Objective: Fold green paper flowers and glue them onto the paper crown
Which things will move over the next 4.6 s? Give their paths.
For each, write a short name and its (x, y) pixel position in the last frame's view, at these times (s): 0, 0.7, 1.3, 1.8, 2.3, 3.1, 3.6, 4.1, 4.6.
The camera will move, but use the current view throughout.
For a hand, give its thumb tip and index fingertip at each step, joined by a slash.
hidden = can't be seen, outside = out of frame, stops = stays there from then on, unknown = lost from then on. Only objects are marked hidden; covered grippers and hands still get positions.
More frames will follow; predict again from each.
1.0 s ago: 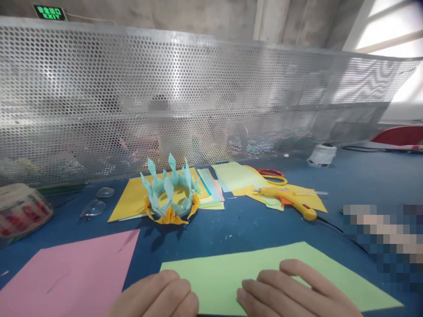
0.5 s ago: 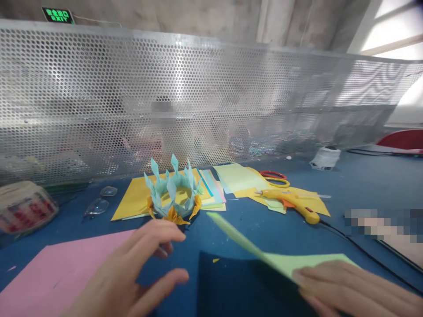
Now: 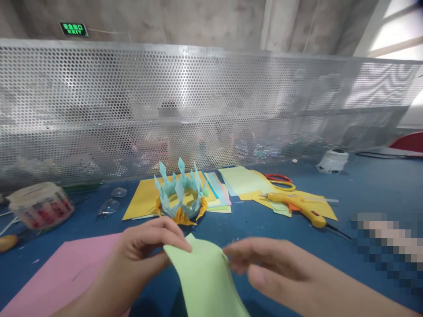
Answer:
large light green paper sheet: (208, 286) (207, 288) (232, 290) (236, 283) (233, 282) (235, 282) (235, 281) stops
left hand: (180, 246)/(190, 257) (161, 242)/(188, 218) (208, 290)/(215, 254) (211, 269)/(219, 244) (212, 271)/(217, 245) unknown
right hand: (239, 280)/(220, 267) (238, 234)/(229, 209) (248, 235)/(245, 245) (252, 236)/(242, 240) (256, 244)/(244, 250) (252, 236)/(246, 243) (253, 242)/(246, 245) (256, 243)/(247, 250) (254, 240)/(249, 242)

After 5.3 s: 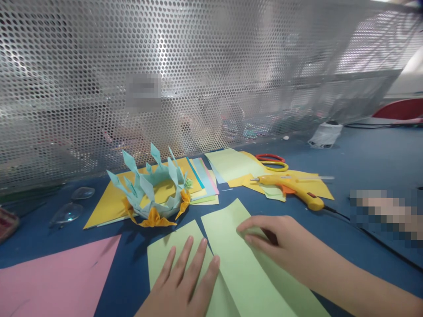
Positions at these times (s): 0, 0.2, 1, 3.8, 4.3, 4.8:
large light green paper sheet: (228, 280) (227, 278) (229, 273) (234, 256) (235, 262) (236, 255)
left hand: (198, 295)/(217, 261) (194, 292)/(221, 262) (199, 292)/(220, 252) unknown
right hand: (249, 236)/(240, 238) (247, 238)/(238, 234) (250, 236)/(238, 233) (275, 247)/(248, 200) (309, 267)/(284, 229) (310, 264)/(292, 234)

